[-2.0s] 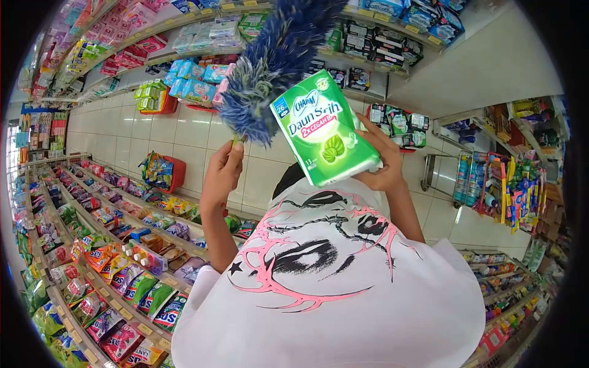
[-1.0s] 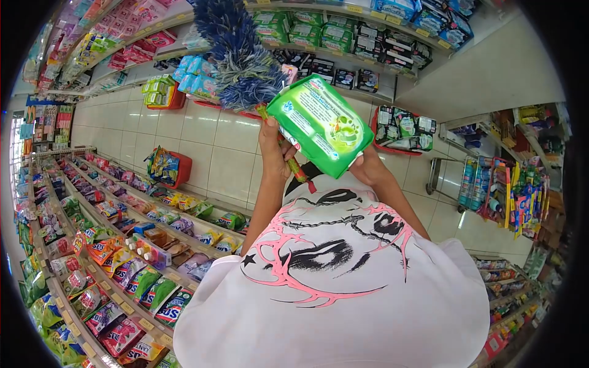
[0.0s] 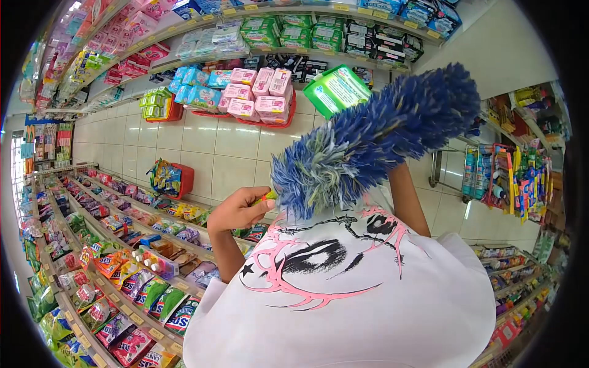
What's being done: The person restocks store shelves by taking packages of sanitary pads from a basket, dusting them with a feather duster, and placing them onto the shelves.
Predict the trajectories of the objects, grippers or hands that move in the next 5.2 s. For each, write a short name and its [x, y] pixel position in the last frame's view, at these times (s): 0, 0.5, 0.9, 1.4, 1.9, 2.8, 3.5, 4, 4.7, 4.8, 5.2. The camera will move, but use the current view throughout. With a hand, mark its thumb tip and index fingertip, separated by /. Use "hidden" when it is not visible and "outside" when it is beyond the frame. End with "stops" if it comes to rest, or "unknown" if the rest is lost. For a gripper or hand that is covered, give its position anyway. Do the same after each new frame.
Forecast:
blue feather duster: [368, 143] [330, 102] [267, 71] [217, 82] [192, 105] [191, 102] [248, 162] [301, 172] [307, 174] [306, 173] [303, 168]
bright green Charm pad pack: [339, 94] [372, 134] [336, 122] [293, 134] [282, 129] [292, 86] [302, 32] [291, 27] [310, 58] stops
left hand: [276, 201]/[265, 213] [256, 184]/[256, 194] [258, 147]/[263, 155] [257, 133]/[263, 135] [246, 135]/[252, 137] [230, 133]/[238, 137] [277, 178]/[288, 182] [325, 185]/[333, 188] [325, 193]/[332, 197] [323, 193]/[330, 197] [321, 187]/[327, 190]
right hand: [377, 128]/[367, 115] [384, 144]/[374, 116] [363, 157]/[365, 106] [322, 164]/[341, 98] [309, 140]/[316, 109] [307, 90]/[313, 75] [310, 34]/[318, 28] [301, 32]/[304, 22] [321, 53]/[323, 50] stops

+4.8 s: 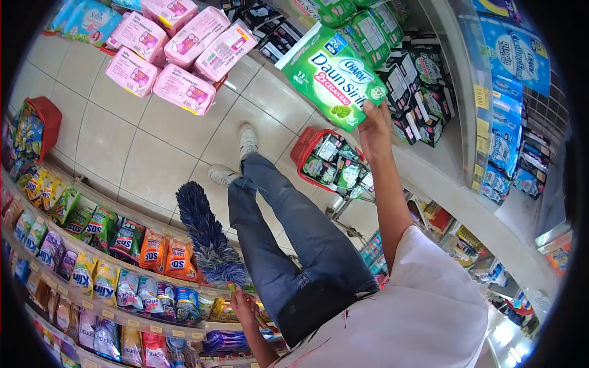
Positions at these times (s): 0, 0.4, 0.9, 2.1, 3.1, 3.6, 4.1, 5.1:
blue feather duster: [210, 237] [208, 227] [211, 225] [222, 221] [221, 226] [223, 223] [224, 220] [236, 235]
bright green Charm pad pack: [333, 77] [335, 76] [345, 58] [324, 102] [412, 37] [413, 13] [407, 14] hidden
left hand: [236, 289]/[244, 293] [234, 278]/[242, 286] [234, 274]/[241, 281] [241, 270]/[247, 276] [239, 272]/[245, 278] [241, 269]/[248, 276] [241, 266]/[247, 273] [238, 278]/[241, 284]
right hand: [368, 102]/[368, 85] [368, 101]/[368, 84] [374, 87]/[375, 74] [347, 123]/[350, 111] [419, 58]/[429, 55] [419, 21]/[433, 22] [415, 14]/[423, 5] [343, 207]/[358, 198]

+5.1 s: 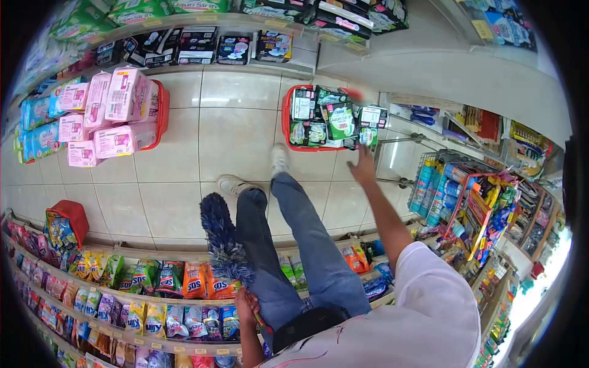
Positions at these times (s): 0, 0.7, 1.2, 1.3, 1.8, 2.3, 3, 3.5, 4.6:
blue feather duster: [225, 244] [280, 234] [288, 236] [287, 239] outside hidden outside outside outside
dark green Charm 290 pad pack: [372, 117] [370, 115] [441, 177] [451, 204] [405, 330] outside outside [387, 364] [399, 350]
left hand: [242, 288]/[247, 293] [303, 276]/[308, 280] [292, 307]/[290, 311] [284, 317]/[281, 319] outside outside outside outside outside
right hand: [348, 162]/[360, 143] [377, 126]/[378, 103] [466, 186]/[443, 174] [478, 215]/[455, 197] [455, 324]/[426, 308] outside outside [400, 361]/[389, 355] [413, 355]/[402, 351]

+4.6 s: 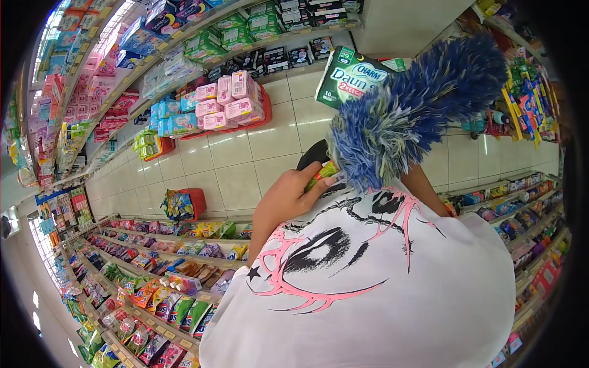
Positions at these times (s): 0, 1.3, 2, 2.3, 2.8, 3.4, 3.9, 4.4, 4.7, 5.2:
blue feather duster: [410, 115] [336, 81] [273, 66] [278, 76] [384, 84] [416, 113] [300, 60] [304, 78] [414, 101] [374, 69]
dark green Charm 290 pad pack: [354, 81] hidden [351, 90] [383, 86] [376, 79] [366, 69] [383, 95] [392, 82] [357, 55] [409, 99]
left hand: [330, 180]/[319, 178] [286, 172]/[283, 182] [258, 149]/[260, 163] [260, 169]/[265, 182] [290, 188]/[285, 186] [323, 187]/[311, 179] [266, 146]/[257, 154] [260, 185]/[261, 191] [308, 191]/[298, 183] [296, 164]/[284, 166]
right hand: [394, 105]/[375, 97] [384, 87]/[353, 83] [395, 95]/[348, 93] [404, 86]/[369, 76] [420, 85]/[385, 72] [435, 137]/[398, 120] [426, 102]/[380, 84] [416, 78]/[388, 66] [403, 92]/[374, 82] [398, 92]/[375, 82]

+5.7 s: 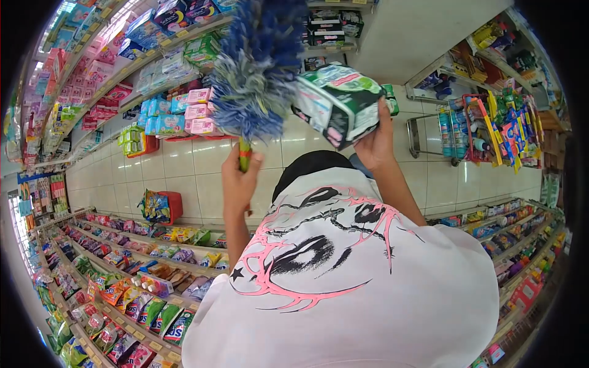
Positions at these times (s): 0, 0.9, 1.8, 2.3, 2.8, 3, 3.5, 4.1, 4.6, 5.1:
blue feather duster: [260, 69] [304, 67] [290, 77] [223, 85] [211, 96] [228, 85] [273, 71] [236, 97] [216, 115] [229, 116]
dark green Charm 290 pad pack: [337, 105] [339, 122] [345, 107] [291, 133] [268, 148] [265, 152] [271, 152] [285, 147] [267, 126] [289, 89]
left hand: [259, 151]/[252, 158] [280, 159]/[268, 152] [269, 157]/[261, 168] [259, 161]/[252, 155] [224, 165]/[250, 153] [224, 165]/[244, 147] [236, 164]/[259, 158] [255, 154]/[263, 159] [245, 141]/[256, 146] [250, 143]/[266, 151]
right hand: [384, 99]/[361, 92] [363, 104]/[334, 106] [377, 99]/[350, 96] [314, 147]/[315, 86] [301, 150]/[301, 95] [293, 146]/[285, 103] [295, 161]/[277, 112] [295, 128]/[299, 115] [295, 129]/[292, 137] [300, 94]/[313, 72]

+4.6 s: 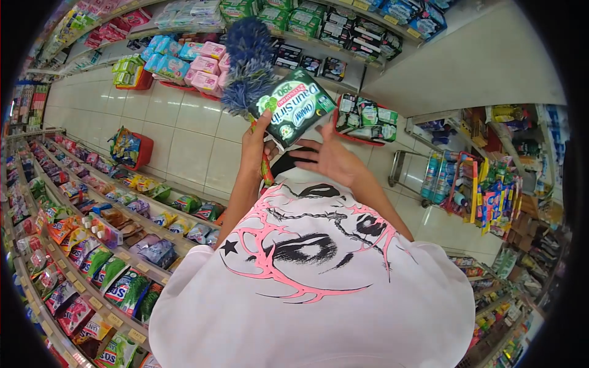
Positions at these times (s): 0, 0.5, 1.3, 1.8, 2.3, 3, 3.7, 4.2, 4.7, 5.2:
blue feather duster: [248, 74] [252, 81] [312, 134] [309, 127] [316, 130] [351, 170] [375, 173] [398, 150] [422, 140] [459, 118]
dark green Charm 290 pad pack: [294, 107] [322, 80] [336, 17] [338, 20] hidden hidden hidden hidden hidden hidden
black and green Charm 350 pad pack: [369, 115] [369, 115] [369, 115] [369, 115] [369, 115] [369, 115] [370, 117] [367, 118] [369, 116] [383, 136]
left hand: [269, 113]/[274, 121] [264, 116]/[277, 130] [323, 156]/[327, 164] [320, 153]/[324, 160] [343, 163]/[338, 163] [355, 116]/[349, 119] [370, 118]/[360, 111] [362, 118]/[360, 119] [366, 118]/[360, 115] [370, 128]/[357, 113]
right hand: [326, 122]/[310, 127] [333, 90]/[349, 75] [347, 21]/[349, 11] [350, 54]/[355, 50] [325, 147]/[325, 157] [356, 195]/[359, 199] [372, 193]/[368, 195] [395, 172]/[390, 177] [398, 173]/[395, 177] [396, 153]/[405, 162]

